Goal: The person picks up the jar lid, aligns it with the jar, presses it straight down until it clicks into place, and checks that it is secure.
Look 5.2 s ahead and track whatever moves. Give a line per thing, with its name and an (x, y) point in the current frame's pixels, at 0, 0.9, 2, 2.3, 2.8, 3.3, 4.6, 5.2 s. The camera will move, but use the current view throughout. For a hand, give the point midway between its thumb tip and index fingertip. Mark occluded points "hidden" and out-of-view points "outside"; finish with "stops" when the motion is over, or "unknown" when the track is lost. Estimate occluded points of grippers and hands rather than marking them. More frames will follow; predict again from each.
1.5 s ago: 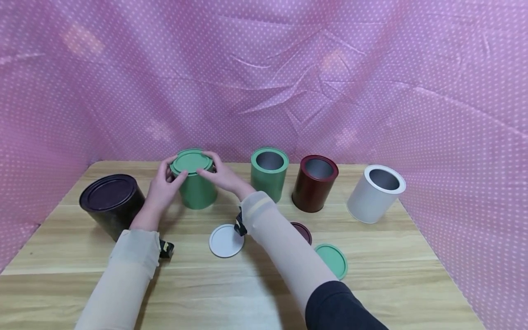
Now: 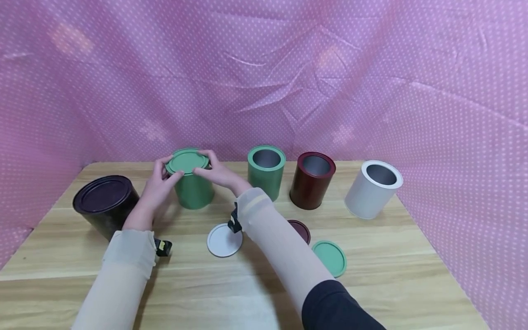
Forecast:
right hand: (193, 160) (193, 160) (192, 158) (197, 160) (218, 166) (260, 185) (322, 227) (332, 242)

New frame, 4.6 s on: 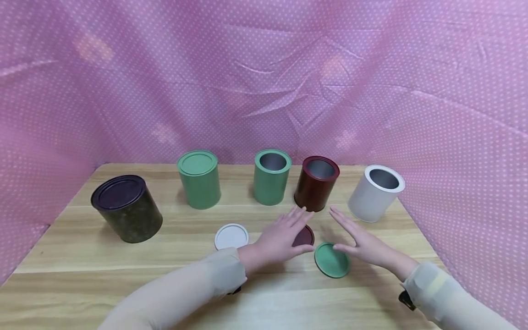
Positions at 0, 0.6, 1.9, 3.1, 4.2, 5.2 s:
left hand: (310, 230) (324, 243) (319, 256) (318, 257) (319, 257) (322, 254)
right hand: (327, 229) (336, 243) (334, 257) (332, 259) (333, 259) (338, 254)

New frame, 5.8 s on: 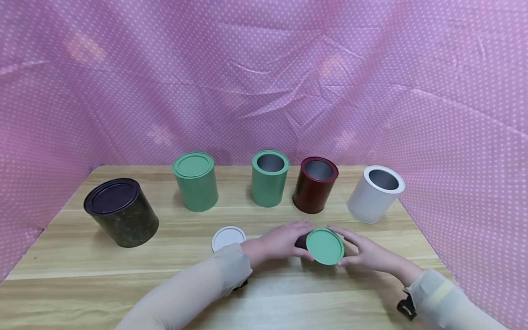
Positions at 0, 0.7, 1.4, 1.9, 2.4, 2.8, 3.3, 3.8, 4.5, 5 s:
green jar lid: (325, 247) (305, 221) (288, 191) (279, 173) (276, 159) (274, 154) (274, 154) (273, 158) (272, 160) (273, 163)
left hand: (313, 243) (290, 218) (274, 189) (265, 171) (261, 157) (260, 152) (261, 153) (259, 156) (257, 159) (258, 162)
right hand: (328, 244) (309, 219) (293, 190) (285, 173) (280, 158) (278, 154) (278, 154) (276, 157) (275, 160) (276, 163)

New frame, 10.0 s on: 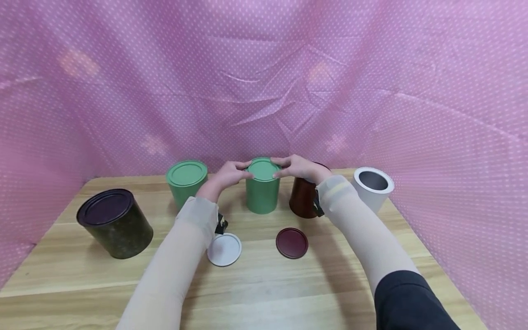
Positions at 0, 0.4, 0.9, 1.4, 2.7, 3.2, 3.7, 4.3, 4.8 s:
left hand: (250, 168) (250, 168) (249, 164) (254, 172) (278, 225) (282, 238) (283, 241) stops
right hand: (267, 167) (267, 168) (265, 163) (271, 174) (300, 232) (300, 240) (301, 240) (296, 242) (295, 242)

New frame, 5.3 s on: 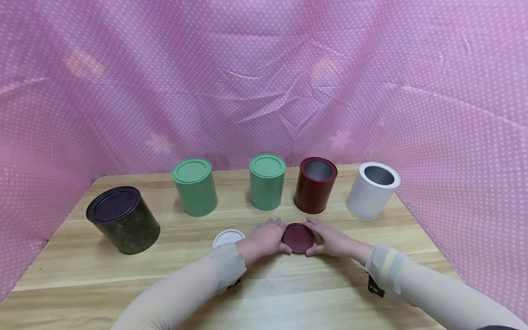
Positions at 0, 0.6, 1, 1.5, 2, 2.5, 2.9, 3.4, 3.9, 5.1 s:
dark red jar lid: (298, 237) (298, 233) (297, 222) (302, 202) (307, 194) (313, 181) (319, 172) (323, 165) stops
left hand: (286, 239) (288, 236) (286, 220) (289, 201) (293, 194) (298, 180) (303, 172) (307, 165) (308, 159) (307, 163)
right hand: (300, 238) (301, 232) (299, 221) (305, 203) (311, 195) (317, 182) (323, 174) (326, 166) stops

